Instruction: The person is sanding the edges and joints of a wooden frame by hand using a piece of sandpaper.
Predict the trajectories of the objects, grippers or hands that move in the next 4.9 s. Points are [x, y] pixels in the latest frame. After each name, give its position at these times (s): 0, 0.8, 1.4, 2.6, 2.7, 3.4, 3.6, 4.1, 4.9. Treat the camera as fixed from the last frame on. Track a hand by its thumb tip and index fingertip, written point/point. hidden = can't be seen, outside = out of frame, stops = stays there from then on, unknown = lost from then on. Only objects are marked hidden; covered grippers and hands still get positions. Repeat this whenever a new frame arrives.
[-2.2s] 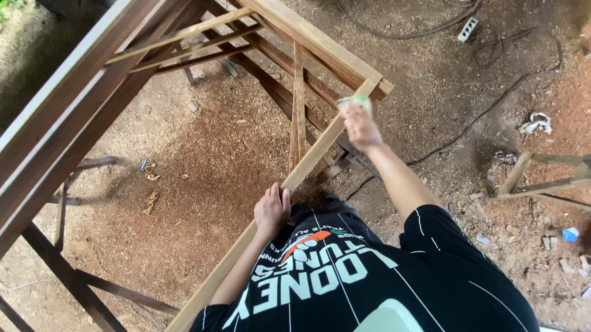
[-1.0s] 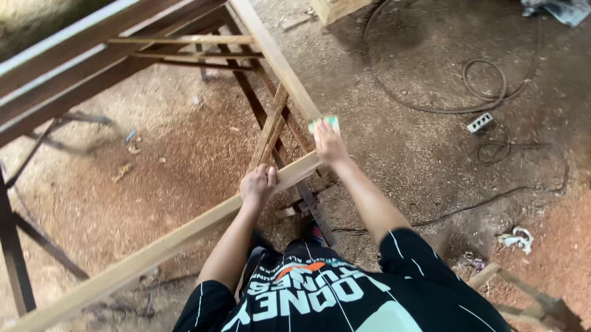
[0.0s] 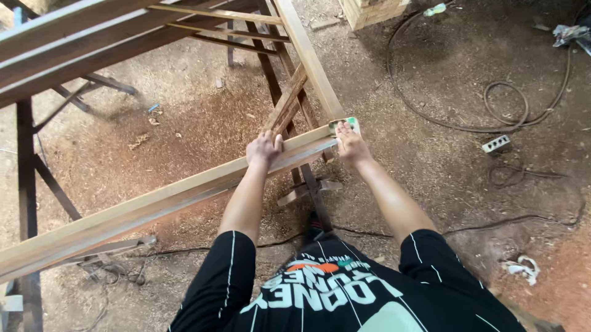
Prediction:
green sandpaper piece: [344, 127] [328, 95] [332, 74] [326, 74] [331, 73] [309, 34] [313, 39] [306, 29] outside
left hand: [279, 137]/[269, 137] [283, 130]/[270, 129] [284, 131]/[272, 131] [280, 131]/[270, 129] [280, 129]/[272, 124] [351, 92]/[329, 79] [350, 89]/[329, 79] [342, 72]/[318, 64] [339, 70]/[316, 58]
right hand: [340, 136]/[338, 125] [331, 105]/[325, 96] [335, 89]/[324, 84] [328, 85]/[317, 83] [333, 82]/[321, 80] [307, 49]/[297, 45] [315, 56]/[304, 53] [312, 42]/[301, 43] [299, 12]/[288, 11]

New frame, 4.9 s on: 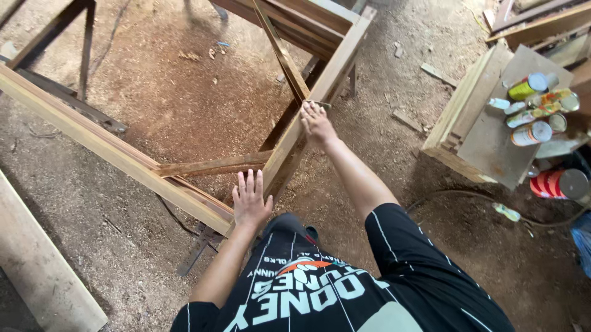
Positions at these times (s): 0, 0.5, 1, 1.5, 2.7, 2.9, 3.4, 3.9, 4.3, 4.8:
green sandpaper piece: [316, 106] [308, 106] [319, 81] [335, 70] [332, 55] [352, 45] [357, 33] [364, 28] [362, 25] [364, 12]
left hand: [270, 198]/[258, 171] [271, 198]/[259, 170] [270, 190]/[259, 163] [292, 139]/[274, 121] [304, 115]/[291, 102] [306, 115]/[293, 100] [320, 100]/[309, 82] [341, 67]/[330, 49] [344, 52]/[332, 43] [343, 44]/[333, 42]
right hand: [302, 119]/[301, 108] [298, 117]/[294, 107] [312, 92]/[310, 88] [321, 79]/[320, 70] [323, 63]/[320, 64] [346, 49]/[341, 45] [351, 41]/[343, 39] [359, 41]/[351, 35] [362, 40]/[352, 33] [366, 26]/[356, 23]

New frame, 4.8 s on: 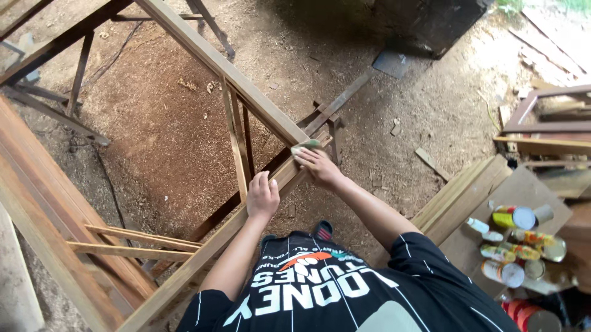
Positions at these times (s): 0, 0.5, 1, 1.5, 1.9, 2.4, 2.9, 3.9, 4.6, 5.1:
green sandpaper piece: [307, 148] [317, 142] [298, 119] [280, 110] [282, 116] [271, 103] [266, 98] [287, 124] [315, 145] [298, 132]
left hand: [273, 180]/[267, 171] [275, 178]/[272, 173] [275, 179]/[270, 173] [276, 180]/[269, 171] [274, 177]/[270, 172] [276, 163]/[270, 157] [280, 149]/[273, 147] [281, 157]/[273, 154] [282, 158]/[274, 159] [283, 157]/[276, 158]
right hand: [305, 164]/[297, 156] [314, 160]/[309, 150] [297, 133]/[288, 124] [287, 126]/[277, 122] [293, 128]/[287, 123] [290, 108]/[273, 107] [285, 103]/[263, 102] [304, 130]/[284, 124] [330, 153]/[321, 154] [319, 143]/[302, 144]

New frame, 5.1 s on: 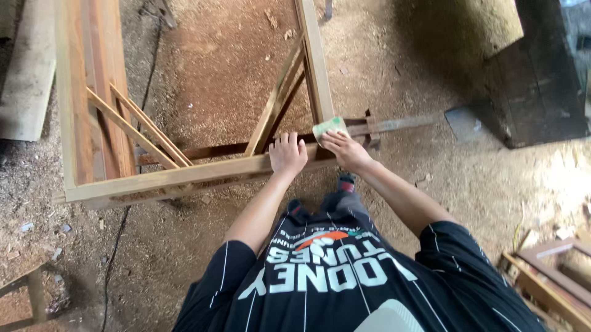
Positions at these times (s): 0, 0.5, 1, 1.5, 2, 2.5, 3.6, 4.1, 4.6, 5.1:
green sandpaper piece: [330, 129] [330, 116] [327, 100] [324, 80] [321, 77] [320, 57] [331, 31] [330, 33] [327, 7] [319, 15]
left hand: [301, 143]/[295, 139] [320, 140]/[311, 133] [336, 132]/[321, 122] [338, 130]/[321, 120] [337, 130]/[321, 121] [351, 113]/[329, 108] [354, 120]/[325, 112] [357, 123]/[326, 111] stops
right hand: [340, 151]/[326, 142] [344, 131]/[324, 125] [337, 109]/[327, 107] [333, 98]/[320, 84] [329, 67]/[316, 82] [340, 64]/[322, 64] [334, 42]/[328, 51] [347, 42]/[332, 56] [338, 5]/[332, 22] [330, 24]/[325, 34]

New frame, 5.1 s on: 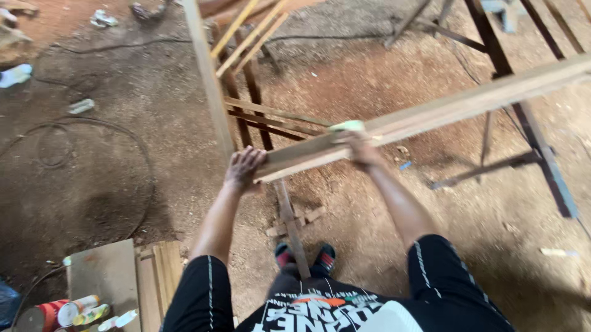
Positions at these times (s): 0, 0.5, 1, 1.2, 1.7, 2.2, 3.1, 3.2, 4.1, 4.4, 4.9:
green sandpaper piece: [347, 128] [324, 137] [328, 139] [326, 139] [318, 147] [311, 143] [328, 130] [343, 136] [356, 120] [403, 111] [416, 111]
left hand: [258, 187]/[263, 152] [258, 184]/[263, 152] [266, 179]/[262, 151] [272, 149]/[255, 136] [260, 141]/[253, 142] [261, 137]/[255, 138] [266, 139]/[257, 138] [266, 138]/[258, 137] [269, 141]/[263, 140] [268, 140]/[264, 138] [363, 117]/[357, 107]
right hand: [342, 140]/[333, 139] [327, 144]/[318, 148] [327, 150]/[321, 145] [334, 148]/[321, 144] [327, 147]/[315, 145] [313, 146]/[303, 143] [331, 139]/[324, 133] [341, 139]/[339, 131] [351, 124]/[345, 121] [399, 121]/[392, 118] [421, 124]/[411, 120]

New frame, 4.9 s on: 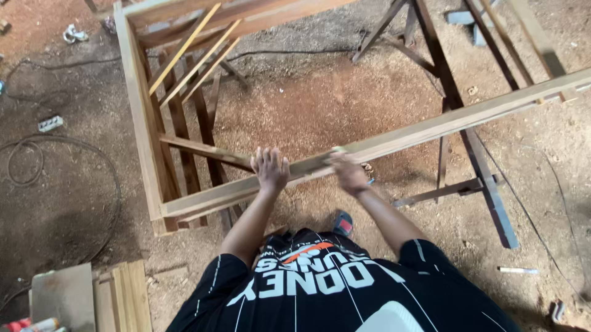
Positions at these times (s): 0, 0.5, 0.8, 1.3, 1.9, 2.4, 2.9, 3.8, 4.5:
green sandpaper piece: [337, 153] [350, 149] [346, 140] [365, 137] [383, 136] [393, 119] [404, 117] [457, 99] [465, 102]
left hand: [282, 161]/[276, 152] [286, 157]/[277, 154] [288, 156]/[279, 155] [288, 158]/[279, 161] [287, 155]/[279, 159] [288, 155]/[284, 163] [288, 154]/[285, 162] [374, 131]/[368, 129] [408, 120]/[394, 126]
right hand: [341, 167]/[335, 161] [354, 159]/[344, 159] [340, 143]/[338, 153] [367, 136]/[358, 134] [376, 142]/[370, 134] [387, 126]/[376, 120] [397, 121]/[389, 118] [449, 103]/[441, 101] [460, 109]/[453, 105]

